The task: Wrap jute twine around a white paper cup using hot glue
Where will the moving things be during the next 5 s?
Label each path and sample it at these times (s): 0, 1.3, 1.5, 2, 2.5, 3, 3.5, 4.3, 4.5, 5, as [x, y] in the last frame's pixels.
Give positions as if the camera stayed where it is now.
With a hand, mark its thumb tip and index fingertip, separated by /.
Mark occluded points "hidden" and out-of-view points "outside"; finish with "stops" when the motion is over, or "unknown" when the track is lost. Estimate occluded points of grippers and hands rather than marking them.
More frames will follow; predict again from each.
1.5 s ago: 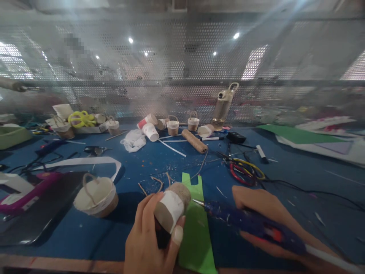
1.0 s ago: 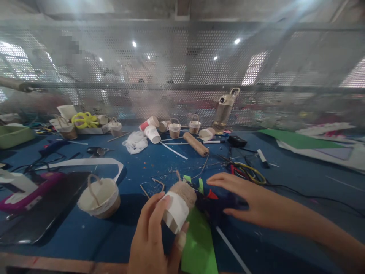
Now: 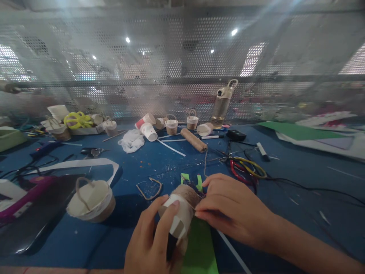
blue hot glue gun: [203, 196] [203, 196] [203, 196] [203, 196] [203, 196] [203, 196] [203, 196] [203, 196] [203, 196] [213, 206]
left hand: [173, 226]/[174, 205] [176, 226]/[173, 204] [177, 227]/[173, 204] [178, 227]/[172, 204] [174, 227]/[172, 204] [176, 226]/[170, 203] [177, 226]/[170, 199] [173, 225]/[161, 195] [175, 225]/[164, 201] [180, 227]/[165, 203]
right hand: [199, 212]/[199, 213] [209, 208]/[201, 214] [213, 213]/[201, 219] [213, 214]/[201, 218] [211, 214]/[201, 219] [203, 217]/[200, 223] [199, 217]/[200, 222] [211, 196]/[217, 204] [211, 200]/[222, 203] [228, 207]/[210, 200]

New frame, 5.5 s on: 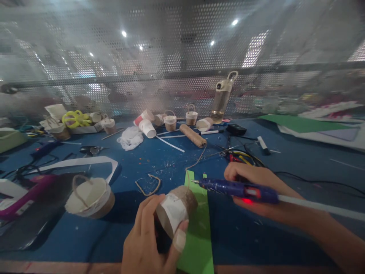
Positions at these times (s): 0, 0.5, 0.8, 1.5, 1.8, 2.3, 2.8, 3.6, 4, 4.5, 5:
blue hot glue gun: [240, 190] [243, 220] stops
left hand: [177, 220]/[161, 199] [178, 221]/[159, 199] [183, 224]/[164, 197] [179, 221]/[164, 196] [179, 222]/[166, 198] [180, 224]/[169, 199] [179, 224]/[174, 201] [181, 223]/[168, 198] [181, 220]/[163, 195] [181, 223]/[160, 191] [176, 218]/[162, 195]
right hand: [233, 192]/[236, 190] [228, 201]/[229, 208] [228, 196]/[230, 207] [229, 195]/[233, 208] [229, 195]/[231, 206] [231, 198]/[229, 206] [236, 208]/[234, 206] [238, 205]/[234, 208] [233, 202]/[232, 209] [234, 199]/[230, 206] [235, 197]/[227, 205]

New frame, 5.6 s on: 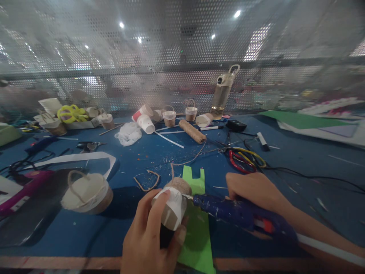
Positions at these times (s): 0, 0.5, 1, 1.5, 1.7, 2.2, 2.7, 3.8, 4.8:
white paper cup wrapped in twine: [174, 202] [167, 198] [178, 202] [189, 208] stops
blue hot glue gun: [243, 215] [244, 197] [214, 189] stops
left hand: [175, 215]/[168, 194] [170, 210]/[156, 192] [174, 219]/[176, 201] [172, 222]/[193, 213] [173, 222]/[192, 212] [171, 222]/[184, 205] [173, 221]/[185, 205] [179, 224]/[180, 204] [179, 224]/[180, 202]
right hand: [231, 194]/[228, 201] [227, 192]/[235, 194] [221, 185]/[205, 163] [216, 200]/[219, 203] [219, 207]/[220, 210] [223, 225]/[220, 229] [220, 226]/[215, 230] [218, 219]/[213, 221] [216, 216]/[208, 219]

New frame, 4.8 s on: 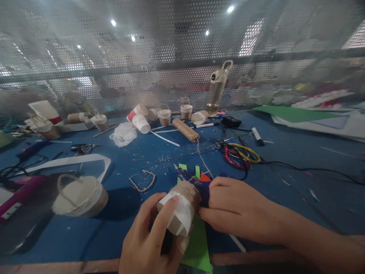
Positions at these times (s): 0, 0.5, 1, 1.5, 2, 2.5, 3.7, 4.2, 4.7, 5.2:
white paper cup wrapped in twine: [181, 206] [181, 206] [171, 203] [171, 201] [169, 201] [167, 203] [171, 203] [172, 203] [171, 203] [168, 203]
blue hot glue gun: [204, 188] [204, 188] [204, 188] [208, 188] [228, 167] [234, 205] hidden hidden [236, 206] [237, 207]
left hand: [173, 223]/[174, 201] [179, 222]/[170, 196] [173, 216]/[163, 193] [172, 213]/[158, 192] [172, 213]/[157, 192] [173, 217]/[154, 193] [171, 217]/[165, 195] [171, 218]/[167, 197] [172, 216]/[164, 195] [173, 214]/[160, 193]
right hand: [208, 213]/[202, 217] [207, 204]/[201, 209] [216, 185]/[221, 194] [219, 188]/[202, 182] [223, 172]/[222, 172] [225, 201]/[228, 199] unknown

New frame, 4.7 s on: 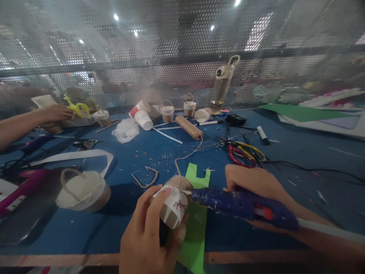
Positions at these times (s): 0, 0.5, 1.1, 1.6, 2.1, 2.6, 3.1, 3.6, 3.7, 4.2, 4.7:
white paper cup wrapped in twine: [175, 200] [172, 200] [172, 199] [163, 196] [180, 201] stops
blue hot glue gun: [242, 205] [244, 206] [244, 206] [235, 190] [210, 182] stops
left hand: [176, 213]/[168, 192] [177, 211]/[164, 190] [175, 212]/[161, 189] [169, 206]/[151, 187] [175, 216]/[177, 198] [174, 219]/[181, 201] [177, 216]/[173, 197] [175, 216]/[172, 196] [174, 216]/[173, 197] [175, 216]/[172, 196] [177, 217]/[173, 196]
right hand: [230, 198]/[238, 198] [233, 199]/[244, 198] [232, 196]/[242, 197] [229, 188]/[233, 186] [219, 179]/[205, 161] [212, 198]/[212, 198] [222, 207]/[215, 211] [215, 216]/[210, 220] [215, 214]/[212, 221] [212, 222]/[202, 215] [212, 216]/[201, 212]

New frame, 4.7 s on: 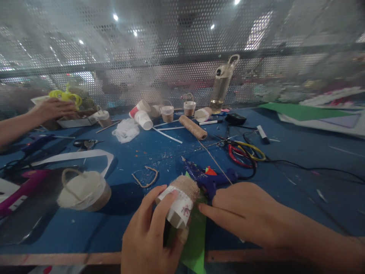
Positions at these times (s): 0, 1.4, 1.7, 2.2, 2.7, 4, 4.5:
white paper cup wrapped in twine: [180, 200] [168, 203] [171, 201] [169, 200] [172, 202] stops
spool of jute twine: [193, 128] [193, 128] [196, 132] [204, 140] [204, 141] [189, 139] [189, 138]
left hand: [177, 216]/[173, 195] [169, 216]/[153, 191] [172, 215]/[157, 190] [171, 213]/[156, 189] [173, 217]/[159, 188] [171, 213]/[160, 194] [172, 212]/[159, 192]
right hand: [211, 215]/[201, 211] [218, 166]/[223, 177] [217, 178]/[204, 175] [215, 180]/[210, 181] [204, 209]/[209, 210] [192, 138]/[188, 143] [196, 120]/[187, 131]

